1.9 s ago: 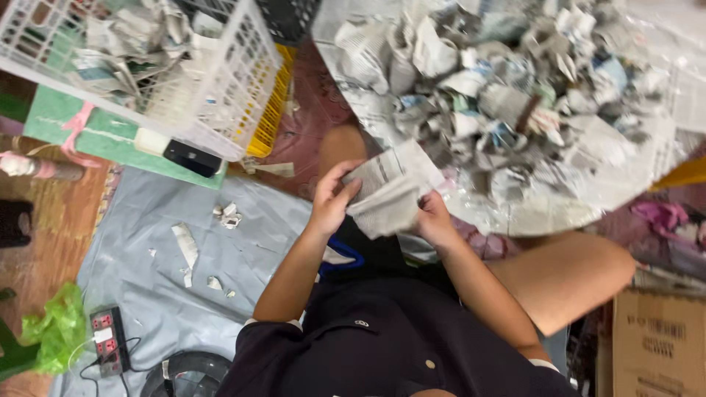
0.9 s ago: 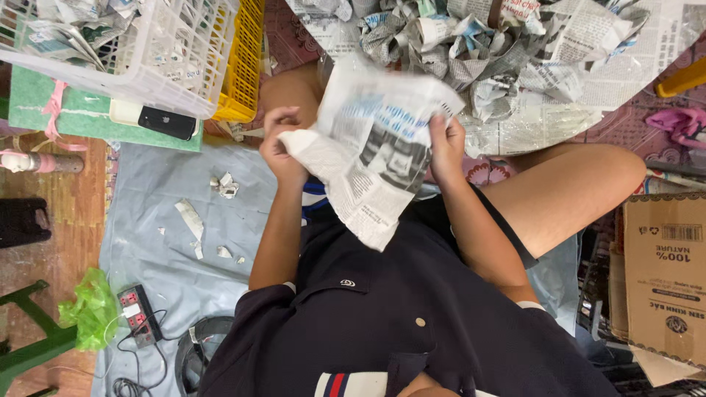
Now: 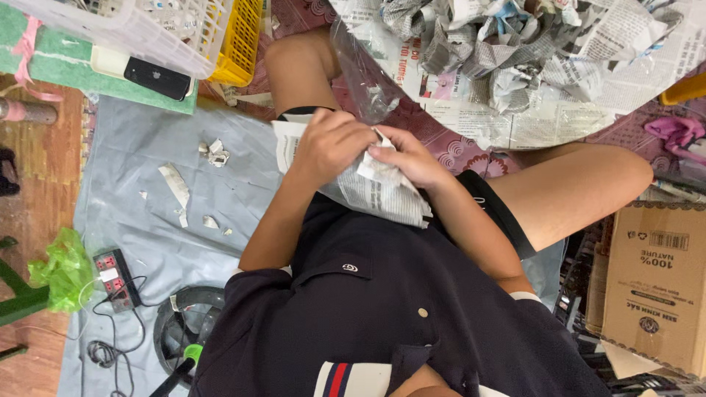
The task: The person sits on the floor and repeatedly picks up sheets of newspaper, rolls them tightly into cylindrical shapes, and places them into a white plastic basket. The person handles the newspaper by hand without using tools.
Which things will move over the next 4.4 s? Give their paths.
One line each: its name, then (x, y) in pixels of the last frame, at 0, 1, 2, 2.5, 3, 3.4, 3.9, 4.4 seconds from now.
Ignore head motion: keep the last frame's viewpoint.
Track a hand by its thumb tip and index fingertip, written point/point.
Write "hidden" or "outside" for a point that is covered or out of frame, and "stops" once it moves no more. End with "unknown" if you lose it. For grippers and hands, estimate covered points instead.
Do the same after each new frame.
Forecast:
large newspaper sheet with blue headline: (359, 176) (298, 117) (295, 89) (293, 116) (336, 133) (330, 151) (334, 146) (335, 146)
clear drinking glass: hidden hidden outside outside (341, 8) (325, 92) (336, 87) (332, 100)
left hand: (366, 147)/(370, 138) (320, 130)/(311, 101) (369, 110)/(352, 61) (368, 115)/(349, 63) (367, 143)/(357, 100) (372, 182)/(372, 157) (327, 106)/(313, 66) (321, 127)/(315, 80)
right hand: (372, 152)/(359, 138) (342, 48)/(336, 57) outside unknown

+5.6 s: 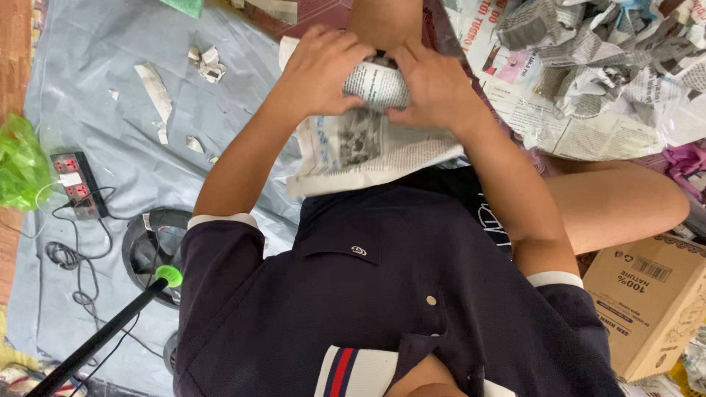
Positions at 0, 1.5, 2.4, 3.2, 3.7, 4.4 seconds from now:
large newspaper sheet with blue headline: (373, 110) (379, 177) (361, 173) outside outside outside
left hand: (359, 105)/(369, 52) (341, 187)/(355, 162) (346, 209)/(337, 165) (445, 28)/outside outside outside
right hand: (390, 112)/(393, 55) (417, 201)/(410, 153) (389, 176)/(382, 168) (556, 94)/(548, 66) (554, 73)/(552, 57) (559, 70)/(553, 63)

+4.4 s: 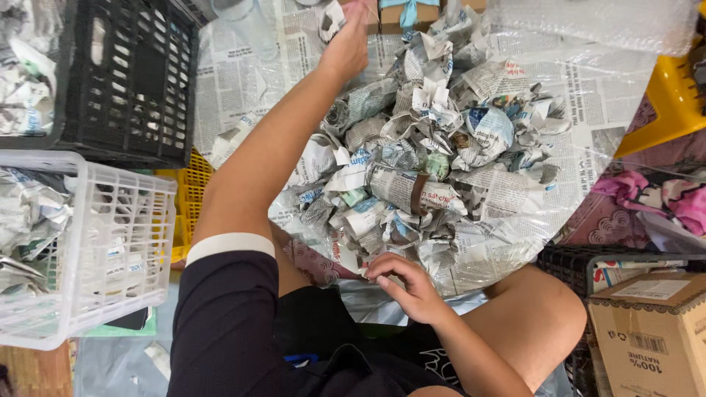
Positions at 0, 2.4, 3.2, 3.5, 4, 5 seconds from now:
large newspaper sheet with blue headline: (334, 21) (190, 67) hidden hidden hidden hidden
small newspaper scrap: hidden hidden (310, 288) (250, 296) outside (303, 375)
newspaper piece with blue print: hidden hidden (370, 291) (382, 297) (363, 336) (322, 310)
left hand: (353, 54)/(348, 37) outside (300, 303)/(320, 288) (279, 323)/(282, 308) (287, 380)/(291, 372) (298, 333)/(298, 331)
right hand: (380, 282)/(373, 279) (229, 360)/(218, 357) (382, 295)/(377, 296) (417, 293)/(409, 292) (370, 369)/(407, 358) (393, 327)/(399, 312)

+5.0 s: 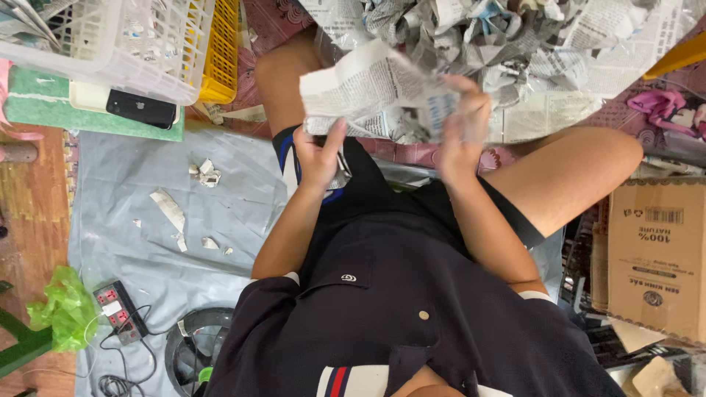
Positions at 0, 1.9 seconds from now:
newspaper piece with blue print: (375, 90) outside
left hand: (342, 123)/(341, 123) outside
right hand: (449, 107)/(457, 94) outside

